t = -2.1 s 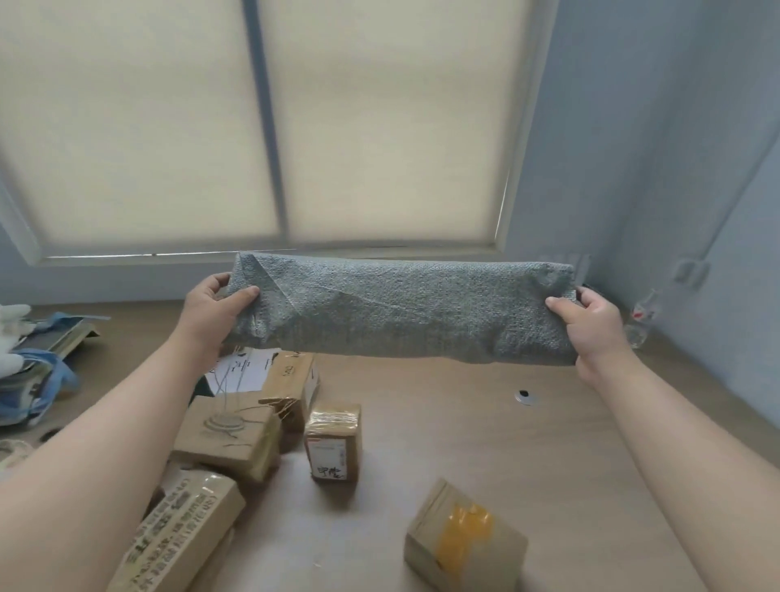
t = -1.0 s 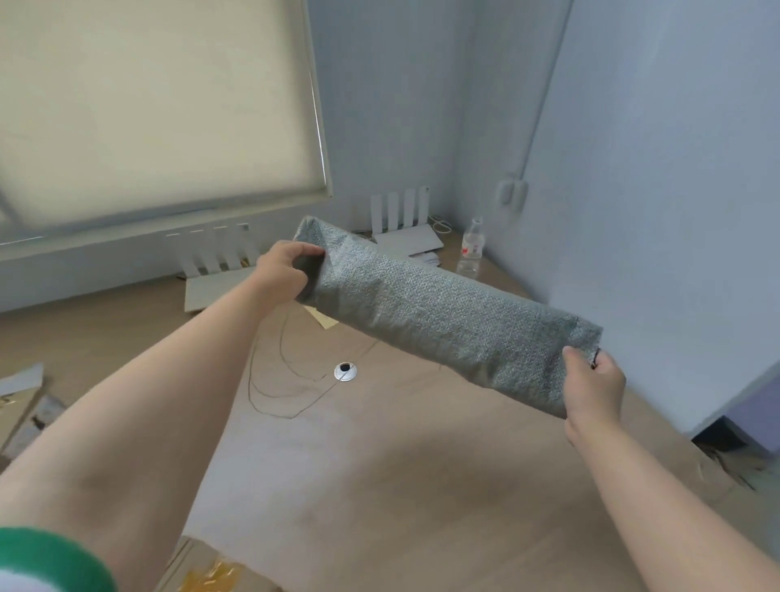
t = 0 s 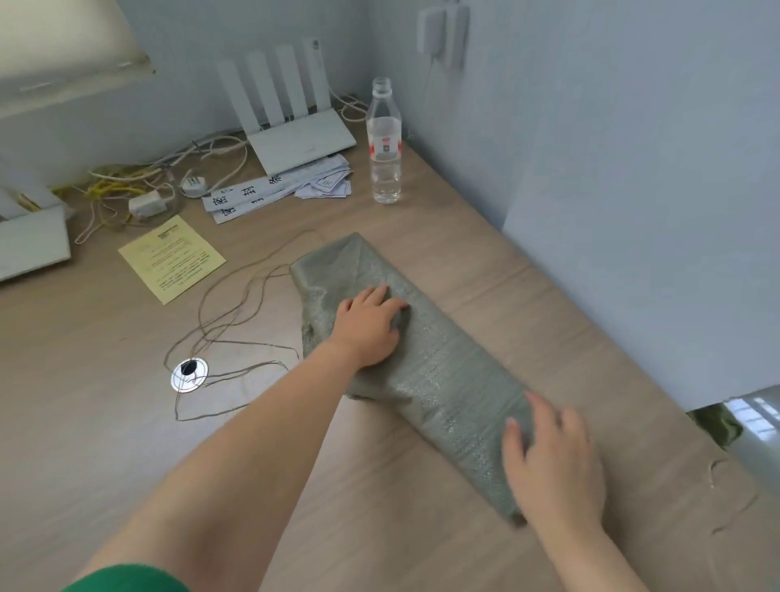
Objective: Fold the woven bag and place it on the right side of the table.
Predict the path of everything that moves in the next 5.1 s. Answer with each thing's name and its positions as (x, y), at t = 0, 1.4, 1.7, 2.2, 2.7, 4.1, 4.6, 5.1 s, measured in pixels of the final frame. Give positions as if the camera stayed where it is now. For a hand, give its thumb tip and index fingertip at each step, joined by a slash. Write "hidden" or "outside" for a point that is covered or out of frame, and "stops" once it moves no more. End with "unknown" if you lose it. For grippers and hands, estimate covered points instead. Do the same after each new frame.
gray-green woven bag: (424, 372) (416, 365) (415, 369) (412, 377) (399, 393) (455, 304) (433, 326) (449, 334)
left hand: (391, 329)/(407, 302) (361, 295)/(365, 268) (351, 336)/(358, 307) (314, 378)/(314, 338) (354, 436)/(348, 412) (333, 226)/(357, 222) (293, 252)/(351, 245) (346, 258)/(360, 259)
right hand: (520, 425)/(531, 405) (447, 420)/(481, 386) (446, 415)/(474, 381) (486, 425)/(528, 375) (489, 463)/(474, 435) (553, 453)/(551, 402) (546, 467)/(534, 418) (553, 462)/(550, 417)

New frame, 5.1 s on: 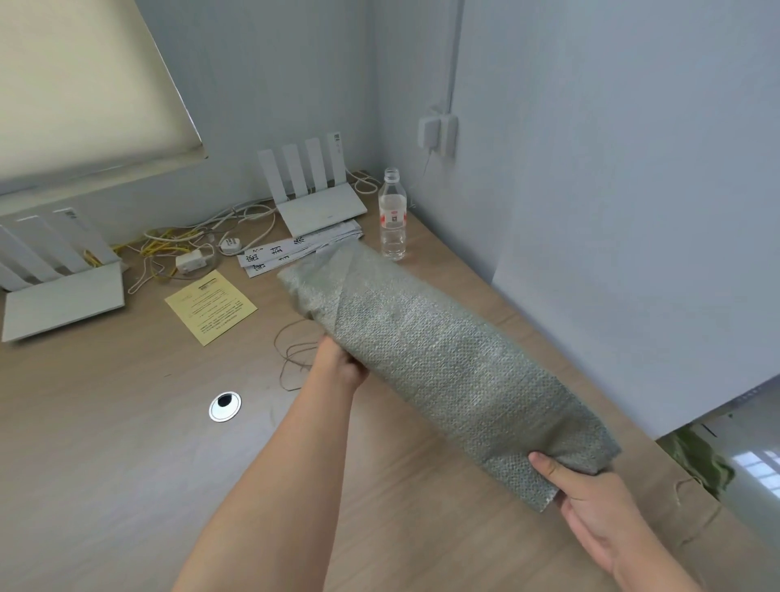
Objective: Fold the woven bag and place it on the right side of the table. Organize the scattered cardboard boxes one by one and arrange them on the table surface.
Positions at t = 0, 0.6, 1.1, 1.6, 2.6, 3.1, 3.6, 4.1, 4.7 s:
gray-green woven bag: (448, 366) (431, 389) (427, 413) (422, 399) (415, 402) (421, 398) stops
left hand: (367, 306)/(377, 307) (360, 325)/(363, 319) (369, 348)/(323, 336) (415, 368)/(403, 335) (349, 395)/(338, 362) (273, 470)/(272, 427) outside outside outside
right hand: (533, 466)/(531, 432) (469, 492)/(518, 456) (494, 485)/(525, 476) (402, 435)/(412, 405) (427, 457)/(438, 424) (380, 473)/(383, 430) outside outside outside

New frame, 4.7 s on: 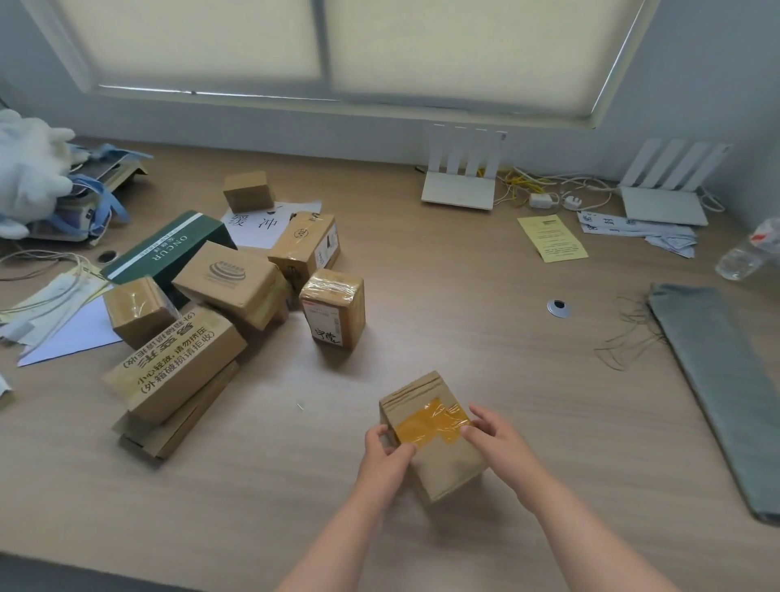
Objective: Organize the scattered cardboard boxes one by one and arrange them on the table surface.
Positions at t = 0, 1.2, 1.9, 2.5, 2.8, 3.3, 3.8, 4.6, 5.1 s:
cardboard box with orange tape: (433, 437) (478, 379) (526, 388) (564, 404) (542, 383) (531, 320) (536, 309) stops
left hand: (419, 445)/(395, 428) (436, 375)/(438, 351) (508, 359)/(490, 367) (580, 413)/(535, 407) (566, 400)/(528, 410) (539, 326)/(525, 309) (535, 301)/(498, 291) (320, 291)/(313, 270) (307, 318)/(312, 292)
right hand: (461, 432)/(466, 410) (511, 385)/(506, 372) (566, 390)/(574, 385) (589, 410)/(593, 395) (578, 403)/(579, 369) (560, 327)/(561, 304) (565, 307)/(571, 293) (378, 296)/(377, 282) (348, 321)/(353, 302)

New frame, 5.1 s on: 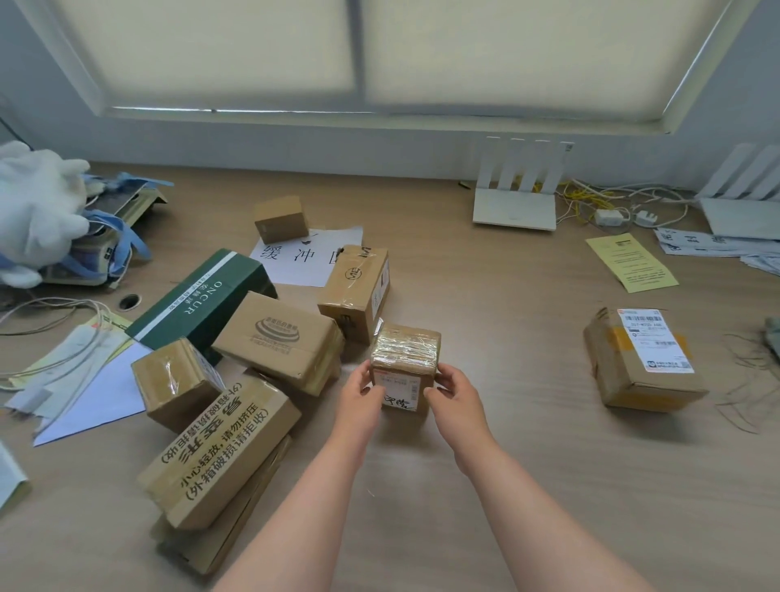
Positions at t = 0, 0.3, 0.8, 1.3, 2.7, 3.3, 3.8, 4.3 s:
taped cardboard box with red-cornered, handwritten label: (405, 369) (430, 408) (564, 459) (663, 481) (670, 453) stops
cardboard box with round swirl logo: (279, 339) (279, 339) (279, 339) (279, 339) (279, 339) (279, 339) (298, 350) (389, 374)
left hand: (381, 392)/(383, 358) (406, 398)/(411, 365) (566, 467)/(544, 414) (686, 485)/(666, 434) (415, 407)/(411, 380) (222, 331)/(215, 304) (233, 332)/(236, 326) (319, 394)/(320, 366)
right hand: (431, 395)/(432, 367) (460, 401)/(459, 367) (615, 480)/(595, 444) (726, 496)/(719, 461) (471, 429)/(475, 404) (303, 363)/(325, 343) (331, 355)/(319, 354) (439, 385)/(435, 366)

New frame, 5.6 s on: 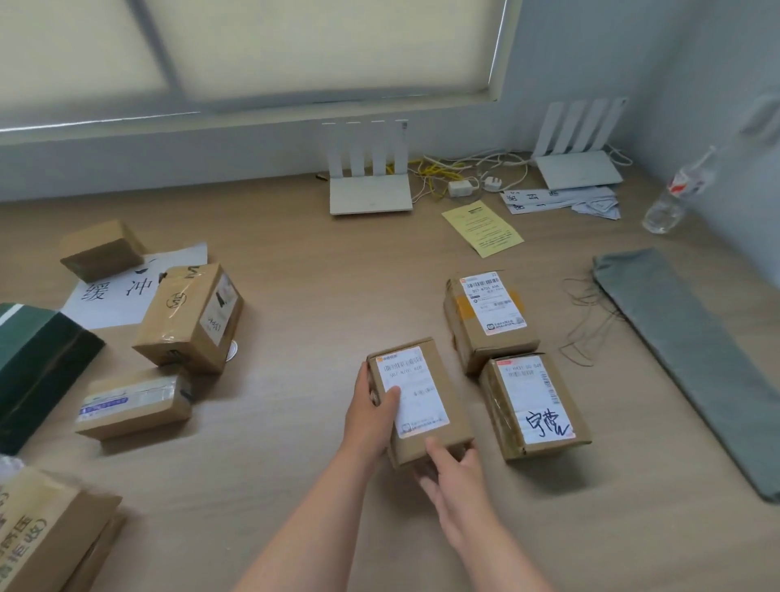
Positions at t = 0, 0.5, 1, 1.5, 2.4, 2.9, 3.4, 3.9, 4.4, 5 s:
cardboard box with round swirl logo: (418, 400) (427, 335) (424, 328) stops
small flat cardboard box with purple-white tape: (134, 405) (134, 405) (134, 405) (134, 405) (155, 394) (178, 400) (320, 422) (446, 445) (468, 413) (458, 418)
left hand: (394, 388)/(374, 359) (405, 320)/(396, 305) (370, 343)/(361, 332) (127, 375)/(121, 350) (55, 373)/(69, 392) (80, 418)/(92, 413) (272, 467)/(268, 436) (452, 483)/(425, 463) (473, 441)/(447, 444) (330, 457)/(327, 436)
right hand: (425, 442)/(438, 425) (432, 365)/(435, 366) (422, 374)/(430, 383) (205, 389)/(206, 382) (163, 377)/(169, 394) (196, 405)/(199, 414) (328, 419)/(347, 395) (464, 488)/(453, 473) (488, 453)/(495, 452) (401, 453)/(400, 456)

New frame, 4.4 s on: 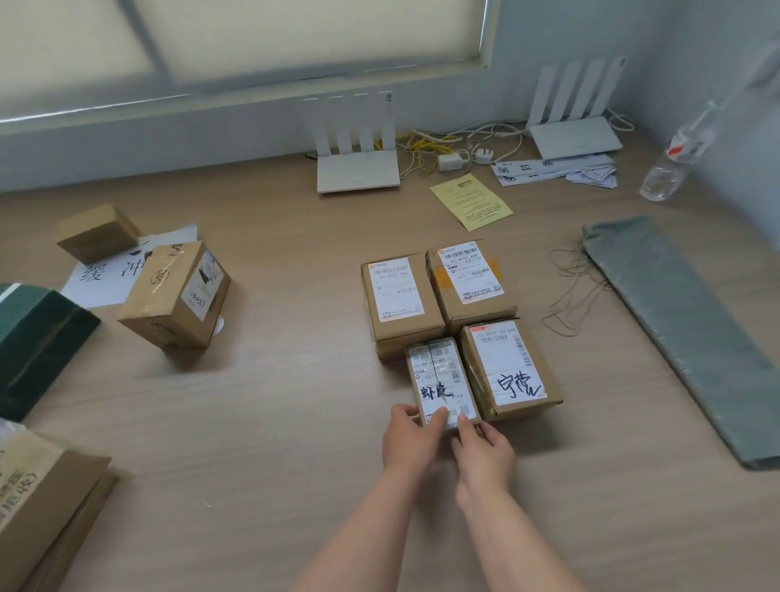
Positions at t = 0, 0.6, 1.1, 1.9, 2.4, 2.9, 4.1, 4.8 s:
long cardboard box with large Chinese print: (39, 500) (39, 500) (39, 500) (29, 489) (66, 442) (80, 436) (112, 404) (269, 414)
left hand: (443, 409)/(420, 412) (296, 421)/(294, 402) outside outside outside outside (8, 447)/outside (224, 445)/(231, 401)
right hand: (458, 421)/(468, 420) (367, 419)/(367, 423) (46, 467)/(52, 468) (40, 440)/(26, 463) (45, 420)/(62, 431) (40, 441)/(81, 412) (53, 456)/(81, 406) (232, 465)/(257, 428)

